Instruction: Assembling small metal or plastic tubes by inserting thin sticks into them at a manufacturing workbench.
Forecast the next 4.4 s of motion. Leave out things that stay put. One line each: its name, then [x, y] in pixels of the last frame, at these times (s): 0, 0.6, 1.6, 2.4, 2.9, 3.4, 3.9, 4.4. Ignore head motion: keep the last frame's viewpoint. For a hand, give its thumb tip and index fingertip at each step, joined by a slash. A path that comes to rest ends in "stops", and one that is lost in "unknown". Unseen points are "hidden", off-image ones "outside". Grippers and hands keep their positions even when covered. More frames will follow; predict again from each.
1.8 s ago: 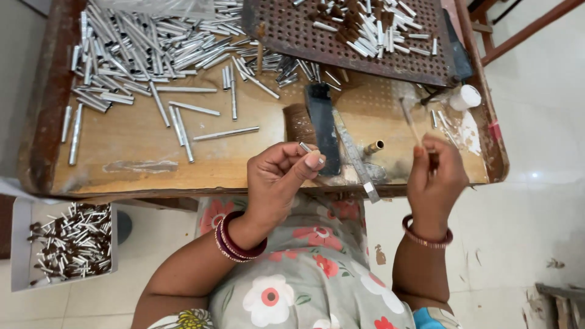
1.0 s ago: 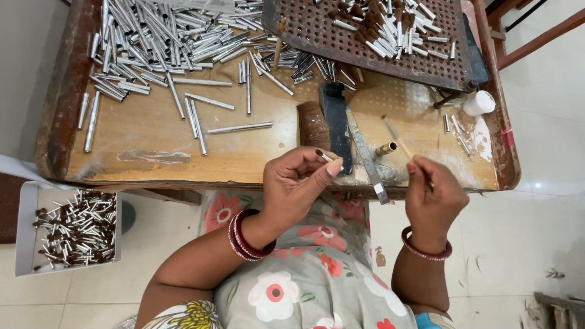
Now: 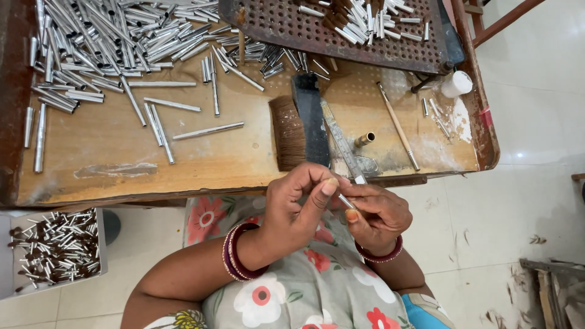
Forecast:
small metal tube with brown bristle tip: [346, 200] [364, 205] [381, 116] hidden hidden hidden hidden hidden
bundle of brown bristles: [288, 133] [288, 133] [288, 133] [288, 133] [289, 143] [296, 141] [284, 122] [290, 123]
left hand: [330, 186]/[336, 188] [353, 210]/[348, 195] [295, 153]/[297, 144] [282, 143]/[277, 98] [274, 161]/[262, 121] [289, 164]/[287, 141] [257, 105]/[264, 82] [259, 102]/[280, 83]
right hand: [348, 214]/[353, 200] [360, 208]/[374, 201] [396, 126]/[398, 117] [321, 161]/[325, 149] [306, 168]/[289, 130] [307, 159]/[296, 139] [290, 107]/[283, 92] [285, 163]/[284, 119]

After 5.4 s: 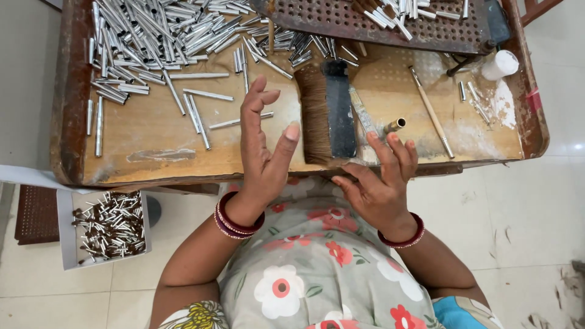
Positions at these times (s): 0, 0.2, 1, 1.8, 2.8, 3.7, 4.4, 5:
small tuft of brown bristles: hidden hidden hidden hidden hidden [322, 162] [329, 157] [352, 170]
left hand: [294, 128]/[276, 98] [320, 162]/[305, 109] [302, 133]/[288, 105] [291, 119]/[296, 110] [292, 118]/[295, 109] [294, 150]/[289, 116] [318, 161]/[317, 153] [351, 170]/[346, 173]
right hand: [335, 177]/[347, 167] [349, 172]/[345, 171] [361, 151]/[356, 111] [560, 174]/outside [332, 127]/[338, 124] [329, 159]/[330, 150] [339, 149]/[345, 146] [354, 180]/[357, 165]

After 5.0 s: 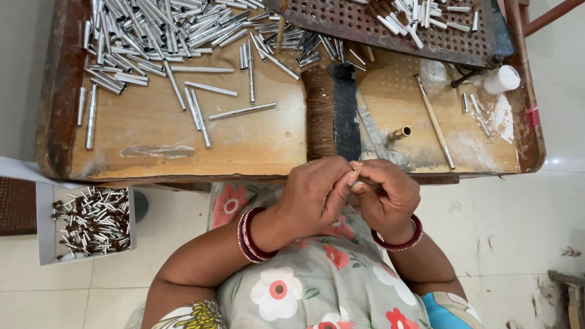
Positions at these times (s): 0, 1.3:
small tuft of brown bristles: [355, 174] [407, 140]
left hand: [355, 174]/[350, 177] [390, 142]/[413, 96]
right hand: [354, 183]/[359, 168] [409, 132]/[408, 134]

